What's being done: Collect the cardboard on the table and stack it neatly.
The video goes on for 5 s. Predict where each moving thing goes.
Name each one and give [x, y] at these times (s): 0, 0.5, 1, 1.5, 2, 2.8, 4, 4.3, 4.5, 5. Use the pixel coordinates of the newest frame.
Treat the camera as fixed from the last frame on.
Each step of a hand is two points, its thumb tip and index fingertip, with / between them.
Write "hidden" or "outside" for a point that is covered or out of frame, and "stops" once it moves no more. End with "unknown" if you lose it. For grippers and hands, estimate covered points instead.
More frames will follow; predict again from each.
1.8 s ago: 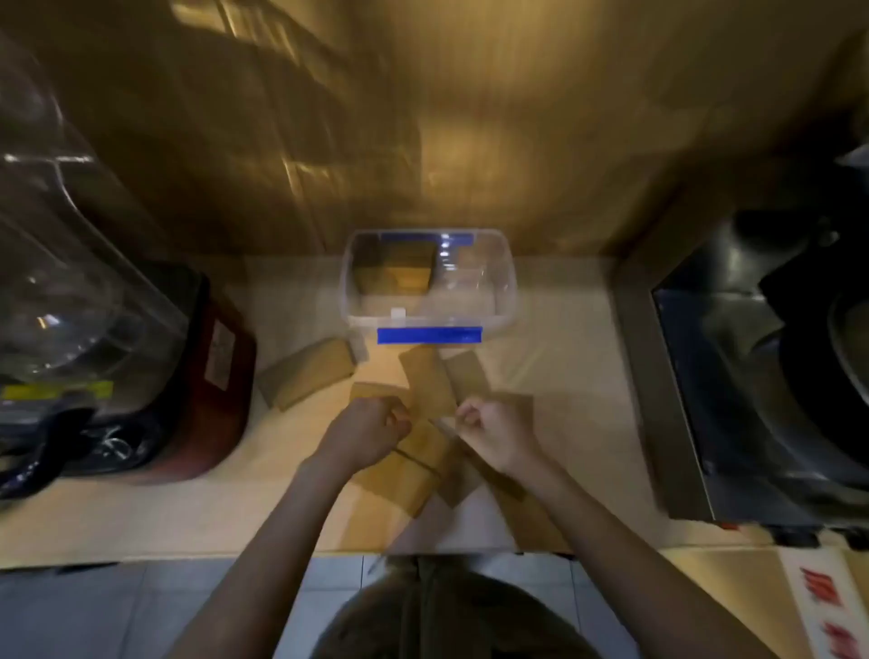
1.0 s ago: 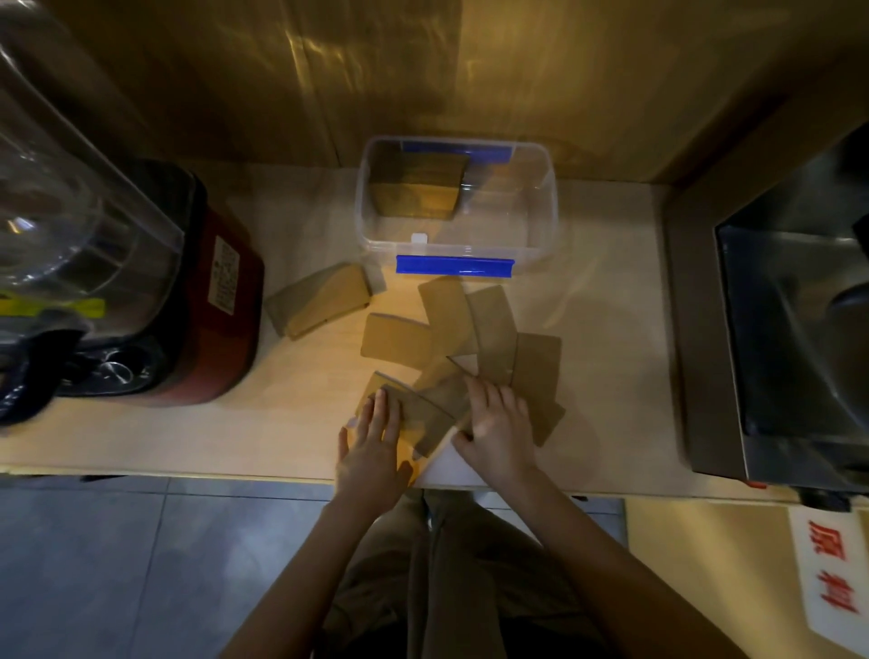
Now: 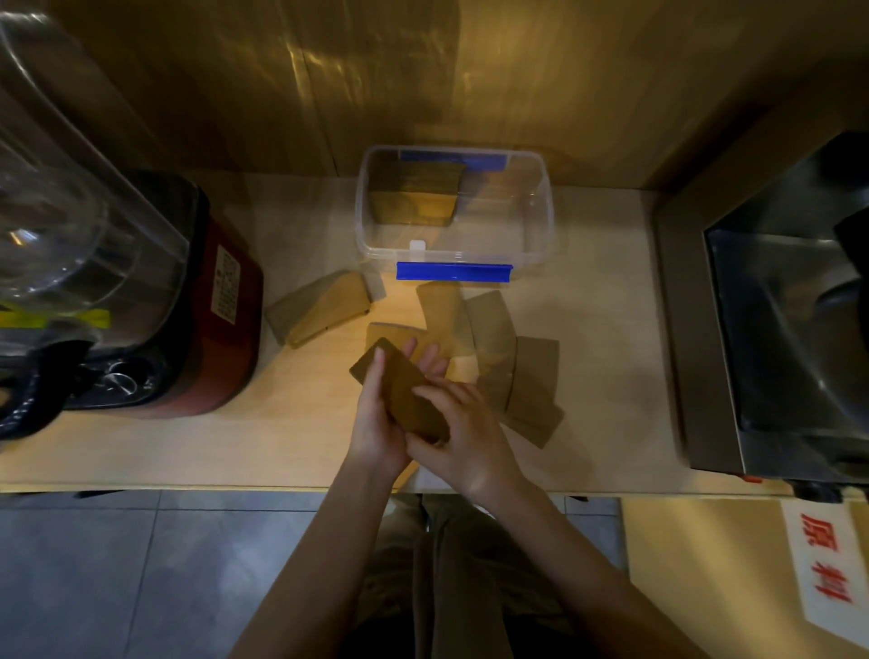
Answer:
brown cardboard sleeve: [402, 390] [371, 416] [370, 409] [396, 400] [437, 432] [436, 457] [425, 405] [430, 390] [430, 393] [411, 396]
brown cardboard sleeve: [444, 318] [440, 308] [439, 315] [422, 368] hidden hidden hidden hidden hidden hidden
brown cardboard sleeve: [535, 372] [535, 372] [535, 372] [535, 372] [535, 372] [518, 400] [447, 390] [448, 387] hidden hidden
left hand: [383, 351]/[420, 339] [374, 367]/[400, 373] [369, 365]/[393, 366] [383, 347]/[434, 350] [449, 386]/[460, 396] [448, 408]/[459, 420] [424, 367]/[471, 367] [438, 351]/[468, 355] [440, 355]/[460, 360] [409, 353]/[428, 360]
right hand: [403, 430]/[408, 381] [436, 344]/[444, 312] [430, 354]/[447, 321] [414, 410]/[423, 369] [488, 410]/[479, 417] [517, 447]/[540, 401] [440, 438]/[458, 395] [431, 432]/[447, 393] [437, 416]/[440, 404] [479, 365]/[495, 326]

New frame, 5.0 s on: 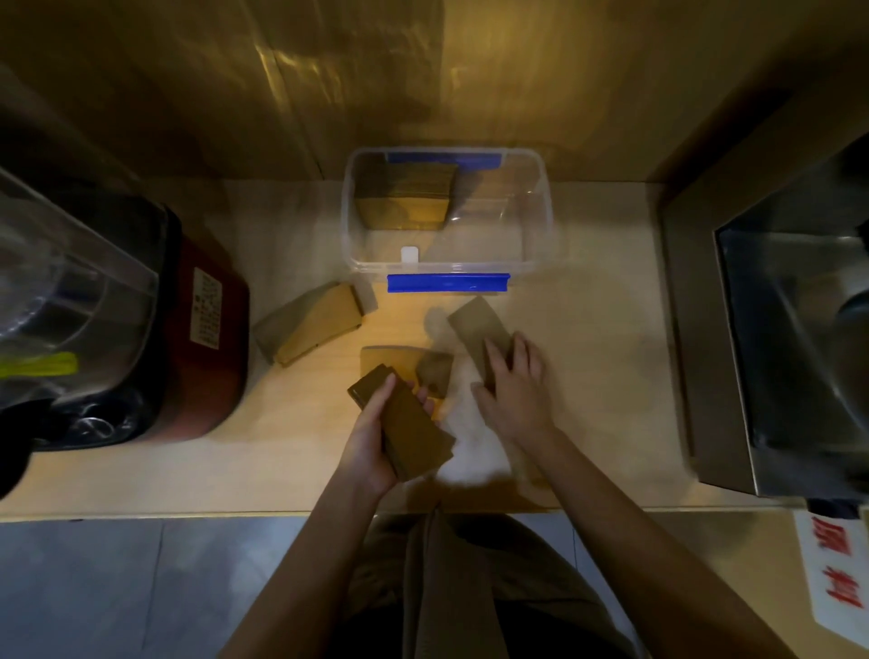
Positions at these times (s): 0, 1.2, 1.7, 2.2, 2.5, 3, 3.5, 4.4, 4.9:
brown cardboard sleeve: [403, 424] [366, 458] [358, 474] [356, 482] [357, 490] [364, 483] [392, 446] [469, 400] [459, 390]
brown cardboard sleeve: [406, 367] [406, 367] [404, 374] [401, 419] [404, 430] [417, 417] [406, 433] hidden hidden
left hand: [401, 377]/[421, 382] [364, 413]/[378, 416] [351, 433]/[370, 427] [348, 441]/[373, 433] [347, 447]/[371, 442] [345, 441]/[374, 433] [399, 416]/[422, 399] [440, 421]/[434, 377] [430, 407]/[404, 359]
right hand: [476, 378]/[493, 336] [416, 408]/[408, 385] [425, 401]/[417, 365] [415, 454]/[423, 404] [421, 478]/[423, 430] [418, 457]/[439, 404] [408, 484]/[415, 431] [498, 417]/[491, 388] [492, 405]/[500, 367]

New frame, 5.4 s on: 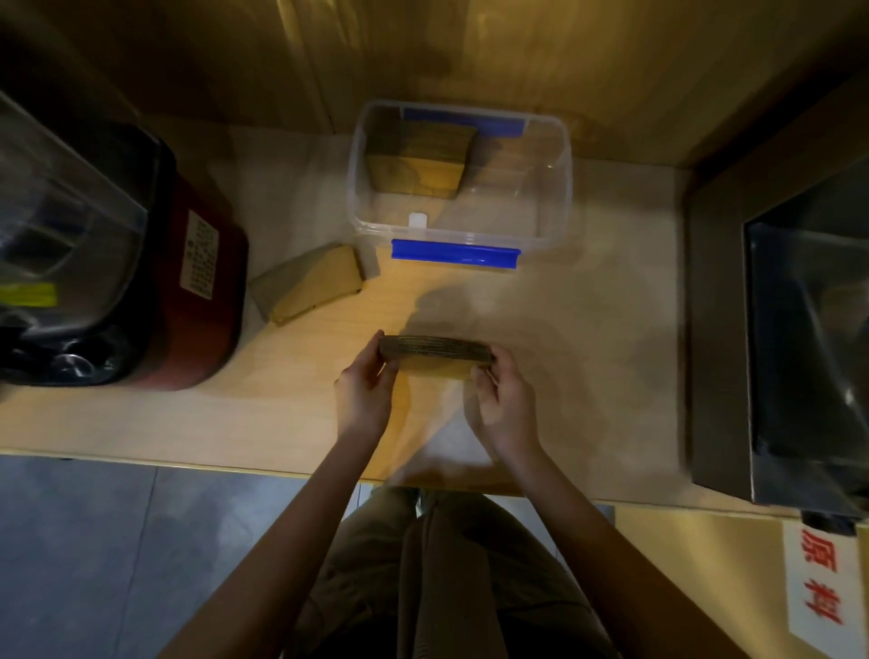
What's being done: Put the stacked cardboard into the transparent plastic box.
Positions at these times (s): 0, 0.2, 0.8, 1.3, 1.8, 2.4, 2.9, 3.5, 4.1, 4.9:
brown cardboard sleeve: [436, 353] [399, 345] [309, 287] [307, 286] [315, 295] [371, 339] [439, 360] [443, 355] [449, 345] [430, 150]
small stack of cardboard sleeves: [308, 284] [308, 284] [308, 284] [308, 284] [317, 280] [374, 318] hidden hidden hidden hidden
left hand: [394, 363]/[381, 331] [356, 352]/[353, 327] [261, 295]/[262, 294] [263, 288]/[245, 290] [286, 307]/[250, 301] [353, 363]/[322, 328] [418, 380]/[391, 316] [416, 374]/[391, 324] [410, 364]/[408, 328] [383, 170]/[382, 116]
right hand: [478, 370]/[479, 343] [440, 348]/[440, 333] [348, 259]/[353, 256] [341, 250]/[339, 251] [336, 280]/[331, 266] [403, 347]/[405, 315] [456, 385]/[487, 336] [471, 380]/[503, 332] [482, 374]/[487, 335] [456, 187]/[467, 150]

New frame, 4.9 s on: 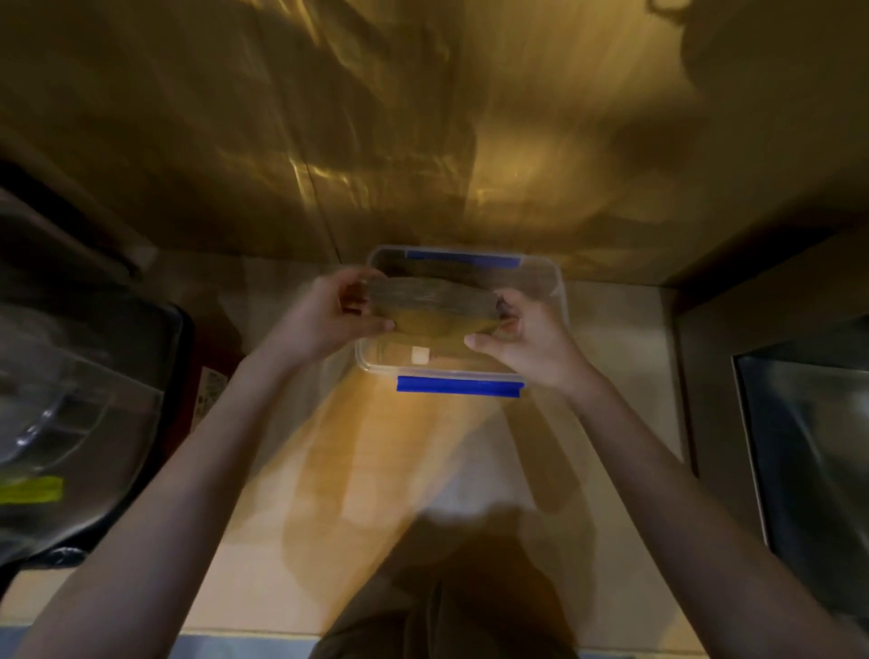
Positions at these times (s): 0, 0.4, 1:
left hand: [391, 329]/[389, 277] [387, 336]/[385, 297] [390, 339]/[375, 279]
right hand: [461, 341]/[469, 304] [451, 338]/[458, 304] [443, 336]/[449, 306]

